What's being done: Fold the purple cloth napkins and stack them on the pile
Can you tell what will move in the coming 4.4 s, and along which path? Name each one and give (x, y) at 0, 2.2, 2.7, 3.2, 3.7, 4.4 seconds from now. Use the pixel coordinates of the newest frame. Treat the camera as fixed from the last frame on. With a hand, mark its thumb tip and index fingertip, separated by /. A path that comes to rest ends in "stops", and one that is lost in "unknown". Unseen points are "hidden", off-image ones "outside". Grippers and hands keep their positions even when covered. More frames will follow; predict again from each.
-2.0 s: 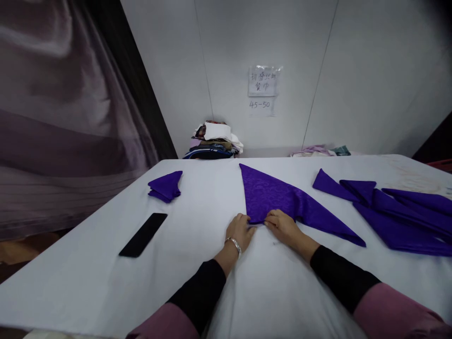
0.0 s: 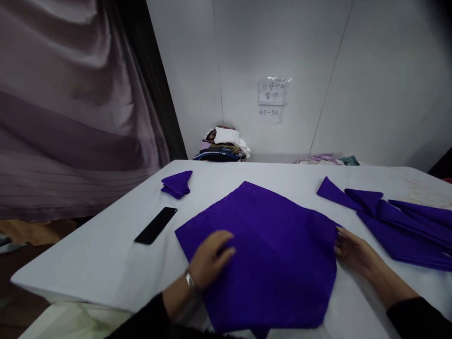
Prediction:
purple cloth napkin: (265, 252) (272, 242) (261, 241) (260, 236) (259, 232) (249, 231)
left hand: (231, 251)/(234, 237) (215, 223)/(211, 219) (200, 227)/(193, 218) (196, 226)/(194, 218) unknown

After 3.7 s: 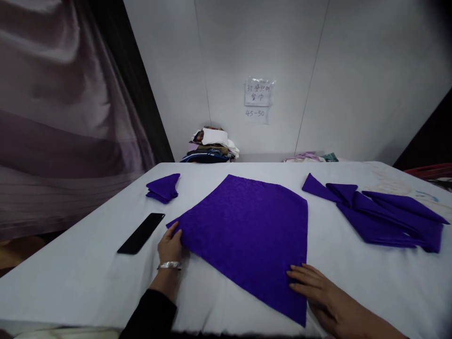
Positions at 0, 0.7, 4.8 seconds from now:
purple cloth napkin: (249, 231) (239, 230) (228, 208)
right hand: (314, 306)/(292, 288) (286, 246)/(280, 248) (304, 197)/(303, 200)

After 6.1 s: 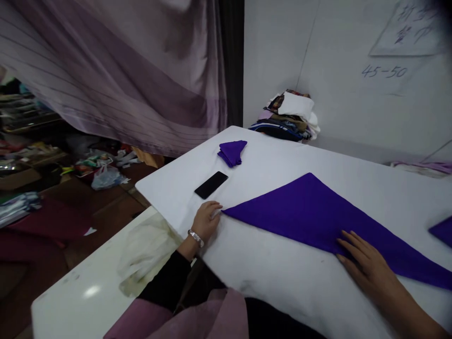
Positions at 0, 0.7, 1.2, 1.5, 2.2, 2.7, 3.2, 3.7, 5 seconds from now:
purple cloth napkin: (314, 215) (313, 214) (305, 208) stops
left hand: (218, 213)/(223, 207) (231, 208)/(230, 205) (293, 241)/(293, 218) (291, 236)/(292, 215) (292, 239)/(293, 217) (294, 241)/(294, 217) (292, 233)/(287, 210) unknown
right hand: (340, 260)/(336, 241) (337, 259)/(334, 241) (310, 246)/(309, 223) (361, 249)/(361, 230) (347, 241)/(351, 220) (363, 241)/(364, 225) (340, 210)/(343, 199) (301, 187)/(305, 179) (341, 202)/(345, 193)

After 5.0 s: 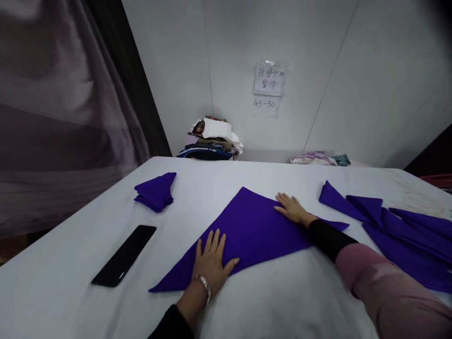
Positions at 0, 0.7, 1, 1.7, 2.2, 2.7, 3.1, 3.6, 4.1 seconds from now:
left hand: (237, 257)/(225, 235) (238, 258)/(225, 235) (239, 259)/(225, 235) (251, 243)/(243, 224) (216, 260)/(207, 237) (182, 271)/(175, 251) (219, 273)/(210, 246) (217, 272)/(211, 247) (215, 273)/(210, 247)
right hand: (274, 207)/(275, 197) (294, 243)/(289, 224) (334, 228)/(328, 220) (245, 263)/(241, 236) (246, 263)/(241, 237) (246, 263)/(241, 237) (244, 259)/(241, 235) (227, 217)/(227, 203) (234, 200)/(237, 189)

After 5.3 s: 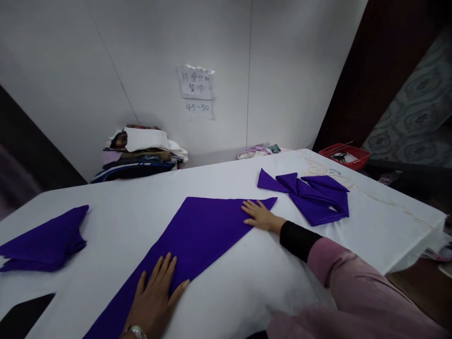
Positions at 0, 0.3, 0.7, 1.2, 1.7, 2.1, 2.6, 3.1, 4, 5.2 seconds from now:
left hand: (184, 283)/(174, 258) (185, 282)/(176, 258) (188, 282)/(178, 259) (199, 272)/(189, 251) (165, 307)/(150, 282) outside/(88, 326) (155, 310)/(140, 287) (155, 311)/(140, 287) (154, 310)/(139, 287) (143, 324)/(147, 297)
right hand: (244, 222)/(241, 207) (263, 199)/(264, 191) (210, 267)/(203, 241) (191, 298)/(180, 268) (194, 297)/(182, 271) (193, 297)/(181, 271) (183, 276)/(177, 252) (174, 232)/(176, 217) (188, 223)/(189, 210) (248, 211)/(248, 199)

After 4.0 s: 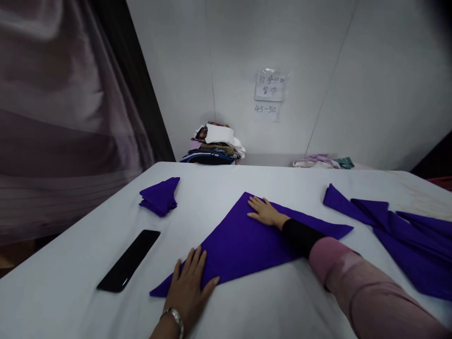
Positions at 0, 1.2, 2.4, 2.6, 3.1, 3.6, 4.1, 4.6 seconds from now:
left hand: (216, 277)/(206, 252) (206, 282)/(209, 262) (217, 275)/(207, 250) (217, 276)/(206, 251) (268, 271)/(255, 241) (292, 262)/(275, 235) (239, 266)/(225, 240) (183, 274)/(176, 262)
right hand: (248, 215)/(247, 202) (312, 226)/(311, 212) (329, 240)/(325, 225) (346, 235)/(340, 227) (281, 266)/(273, 240) (281, 268)/(272, 245) unknown

